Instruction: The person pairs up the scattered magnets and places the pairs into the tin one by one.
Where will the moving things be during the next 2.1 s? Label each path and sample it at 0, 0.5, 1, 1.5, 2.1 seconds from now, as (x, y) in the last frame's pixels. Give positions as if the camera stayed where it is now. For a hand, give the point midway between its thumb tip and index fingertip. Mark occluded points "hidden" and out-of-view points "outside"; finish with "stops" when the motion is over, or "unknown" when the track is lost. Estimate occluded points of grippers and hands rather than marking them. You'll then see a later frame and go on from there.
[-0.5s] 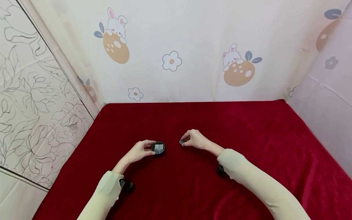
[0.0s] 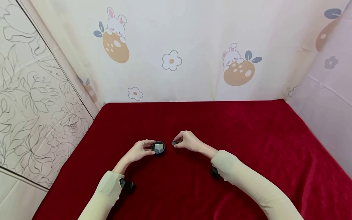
pair of small dark gray magnets: (174, 143) (167, 145) (163, 145) (159, 147) (160, 146)
right hand: (179, 145) (172, 147) (168, 147) (164, 148) (164, 147)

